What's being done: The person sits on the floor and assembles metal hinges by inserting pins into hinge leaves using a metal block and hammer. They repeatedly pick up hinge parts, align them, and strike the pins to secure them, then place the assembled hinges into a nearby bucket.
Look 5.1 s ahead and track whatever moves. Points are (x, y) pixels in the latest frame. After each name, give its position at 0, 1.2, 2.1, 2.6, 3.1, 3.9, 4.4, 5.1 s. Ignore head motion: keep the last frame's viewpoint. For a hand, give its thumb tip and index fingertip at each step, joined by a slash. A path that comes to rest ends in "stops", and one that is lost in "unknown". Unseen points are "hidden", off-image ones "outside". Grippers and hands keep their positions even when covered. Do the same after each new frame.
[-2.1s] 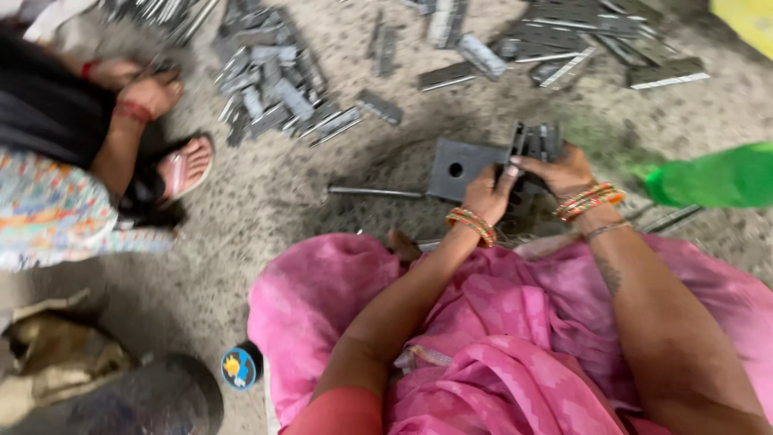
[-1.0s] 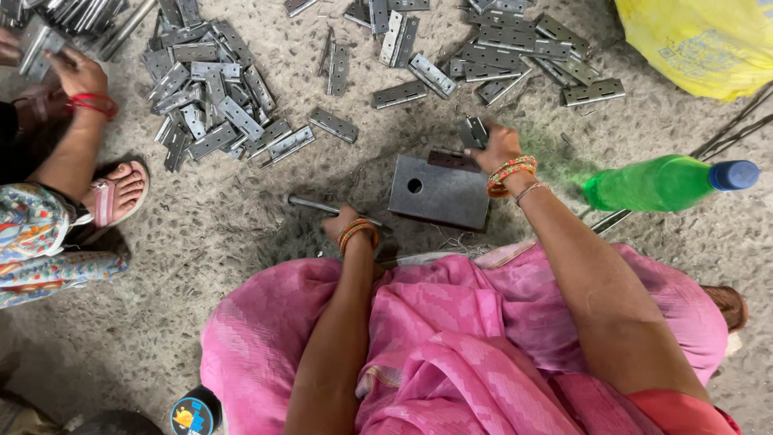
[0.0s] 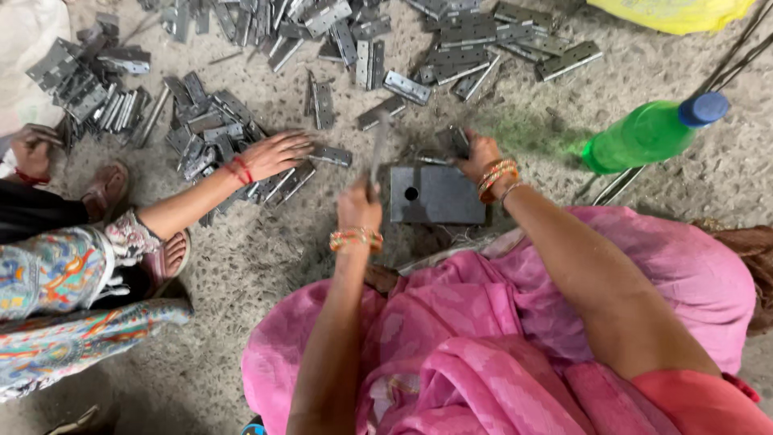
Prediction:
long steel bolt used as hammer: (377, 157) (373, 206) stops
stack of metal hinges: (457, 143) (538, 144) (556, 97) hidden hidden (531, 128) (524, 116) (506, 120)
small brownish hinge piece: (435, 158) (452, 152) (255, 220) (163, 386) hidden hidden hidden hidden
dark steel hinge: (457, 64) (457, 64) (457, 64) (457, 64) (457, 64) (457, 64) (453, 62) (435, 126)
left hand: (374, 181)/(369, 168) (438, 145)/(442, 137) (276, 213)/(261, 208) (152, 372)/(151, 369) (86, 395)/(74, 398) (431, 151)/(429, 136) (442, 77)/(444, 59) (430, 121)/(430, 128)
right hand: (442, 159)/(457, 123) (524, 145)/(533, 128) (536, 94)/(554, 79) unknown

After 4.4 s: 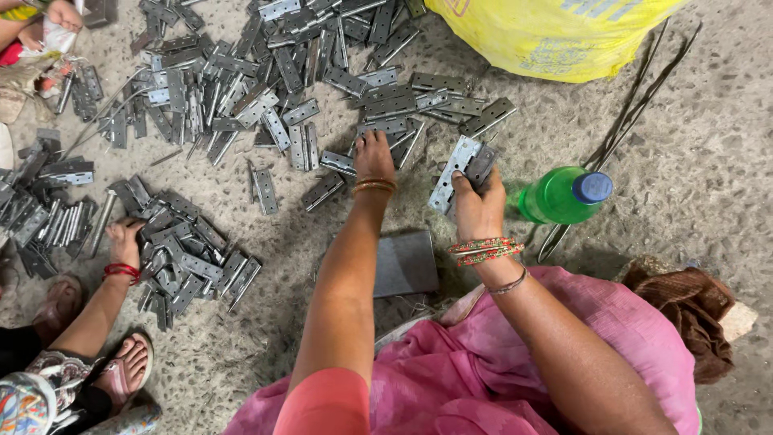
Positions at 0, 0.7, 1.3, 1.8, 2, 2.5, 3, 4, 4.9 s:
stack of metal hinges: (463, 169) (449, 172) (461, 169) (471, 159) (466, 162) (475, 160) (470, 164) (465, 157) (489, 159)
dark steel hinge: (384, 130) (381, 190) (402, 241) (442, 193) (437, 200) (447, 181) (435, 173) hidden hidden
left hand: (382, 140)/(381, 123) (379, 181)/(382, 187) (409, 245)/(396, 242) (451, 187)/(441, 177) (442, 187)/(442, 177) (446, 195)/(437, 189) (424, 183)/(422, 174) (409, 166)/(412, 152) (379, 152)/(378, 138)
right hand: (457, 176)/(466, 160) (442, 173)/(451, 162) (452, 171)/(457, 162) (446, 164)/(459, 152) (444, 168)/(455, 150) (464, 171)/(468, 152) (461, 174)/(461, 149) (460, 145)/(463, 140) (483, 144)/(488, 139)

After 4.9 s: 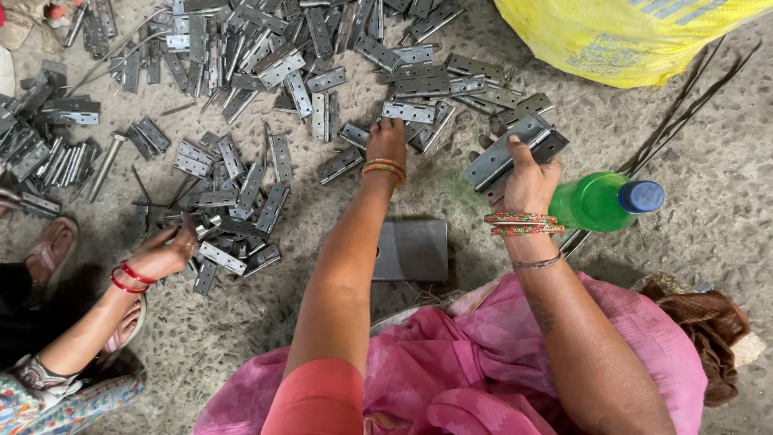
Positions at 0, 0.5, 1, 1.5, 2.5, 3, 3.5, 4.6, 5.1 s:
stack of metal hinges: (516, 155) (497, 157) (486, 162) (462, 178) (452, 178) (452, 179) (513, 141) (499, 159) (479, 169)
grey steel hinge: (403, 130) (400, 159) (399, 214) (418, 180) (421, 182) (434, 183) hidden hidden hidden
shiny steel hinge: (432, 126) (432, 126) (432, 126) (432, 126) (432, 126) (432, 126) (432, 126) (397, 139) (393, 193)
left hand: (398, 133)/(399, 118) (402, 162)/(406, 157) (401, 234)/(387, 220) (420, 206)/(412, 195) (402, 186)/(406, 185) (403, 183)/(404, 173) (416, 163)/(411, 158) (398, 157)/(397, 155) (386, 208)/(378, 197)
right hand: (512, 139)/(518, 134) (491, 148)/(494, 137) (479, 155)/(482, 144) (439, 169)/(448, 164) (441, 179)/(444, 164) (452, 146)/(446, 154) (499, 130)/(518, 117) (491, 137)/(499, 130) (470, 147)/(480, 144)

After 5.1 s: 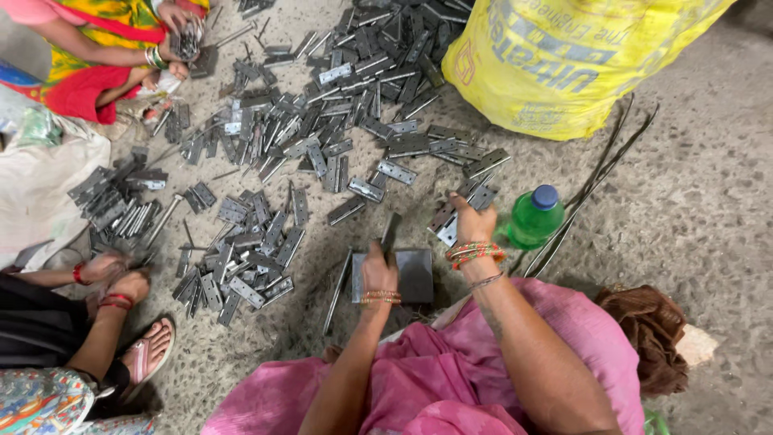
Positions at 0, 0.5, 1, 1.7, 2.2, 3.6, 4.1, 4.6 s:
stack of metal hinges: (463, 213) (441, 222) (468, 236) (456, 266) (455, 265) (469, 247) (461, 249) (460, 245)
shiny steel hinge: (390, 233) (376, 233) (392, 256) (427, 261) (427, 269) hidden hidden hidden
folded steel hinge: (345, 210) (345, 210) (345, 210) (345, 210) (345, 210) (345, 210) (354, 210) (372, 220)
left hand: (388, 251)/(381, 242) (382, 245)/(370, 238) (389, 256)/(383, 254) (429, 273)/(418, 260) (424, 263)/(424, 258) (403, 243)/(401, 235) (348, 216)/(342, 204) (372, 230)/(368, 230)
right hand: (454, 195)/(462, 192) (431, 200)/(441, 195) (457, 216)/(459, 210) (428, 250)/(439, 247) (426, 254)/(439, 242) (458, 241)/(463, 236) (451, 240)/(463, 238) (450, 236)/(462, 232)

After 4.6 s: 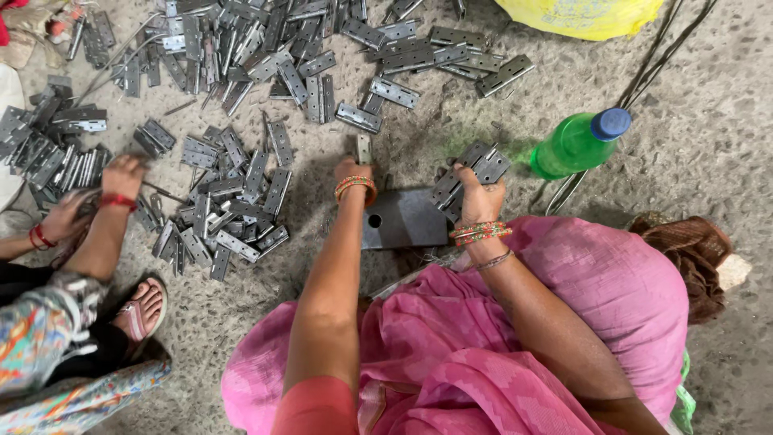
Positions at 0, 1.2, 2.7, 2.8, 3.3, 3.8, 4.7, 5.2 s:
long steel bolt used as hammer: (340, 238) (340, 238) (340, 238) (340, 238) (340, 238) (340, 238) (348, 212) (341, 213)
stack of metal hinges: (469, 175) (469, 175) (460, 195) (455, 194) (456, 194) (444, 187) (433, 193) (413, 198)
folded steel hinge: (364, 151) (394, 182) (418, 196) (420, 199) hidden hidden hidden hidden
left hand: (364, 162)/(359, 162) (396, 190)/(389, 181) (415, 197)/(421, 198) (412, 196)/(420, 198) (457, 230)/(443, 211) (436, 220)/(421, 181) (347, 210)/(347, 202) (332, 230)/(328, 231)
right hand: (458, 166)/(470, 161) (462, 161)/(468, 155) (452, 194)/(456, 183) (451, 193)/(454, 183) (456, 180)/(447, 181) (425, 204)/(431, 175) (413, 204)/(420, 184) (402, 211)/(406, 190)

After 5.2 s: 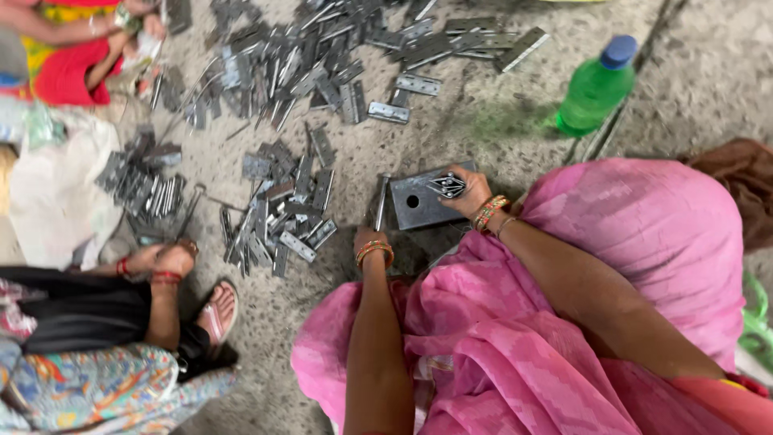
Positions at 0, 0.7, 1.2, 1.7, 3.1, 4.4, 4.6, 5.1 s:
long steel bolt used as hammer: (382, 208) (388, 206) (364, 210) (390, 190) (432, 190) (388, 227) stops
stack of metal hinges: (448, 185) (447, 188) (449, 188) (450, 188) (458, 182) (448, 224) (457, 231) (285, 330)
left hand: (376, 228)/(372, 230) (404, 220)/(402, 214) (392, 231)/(393, 219) (405, 225)/(402, 214) (429, 213)/(425, 209) (486, 247)/(475, 224) (496, 246)/(478, 227) (332, 323)/(306, 317)
right hand: (439, 199)/(440, 179) (440, 201)/(440, 183) (440, 202)/(440, 185) (440, 198)/(441, 181) (445, 195)/(448, 175) (439, 246)/(432, 230) (452, 259)/(432, 242) (487, 139)/(466, 119)

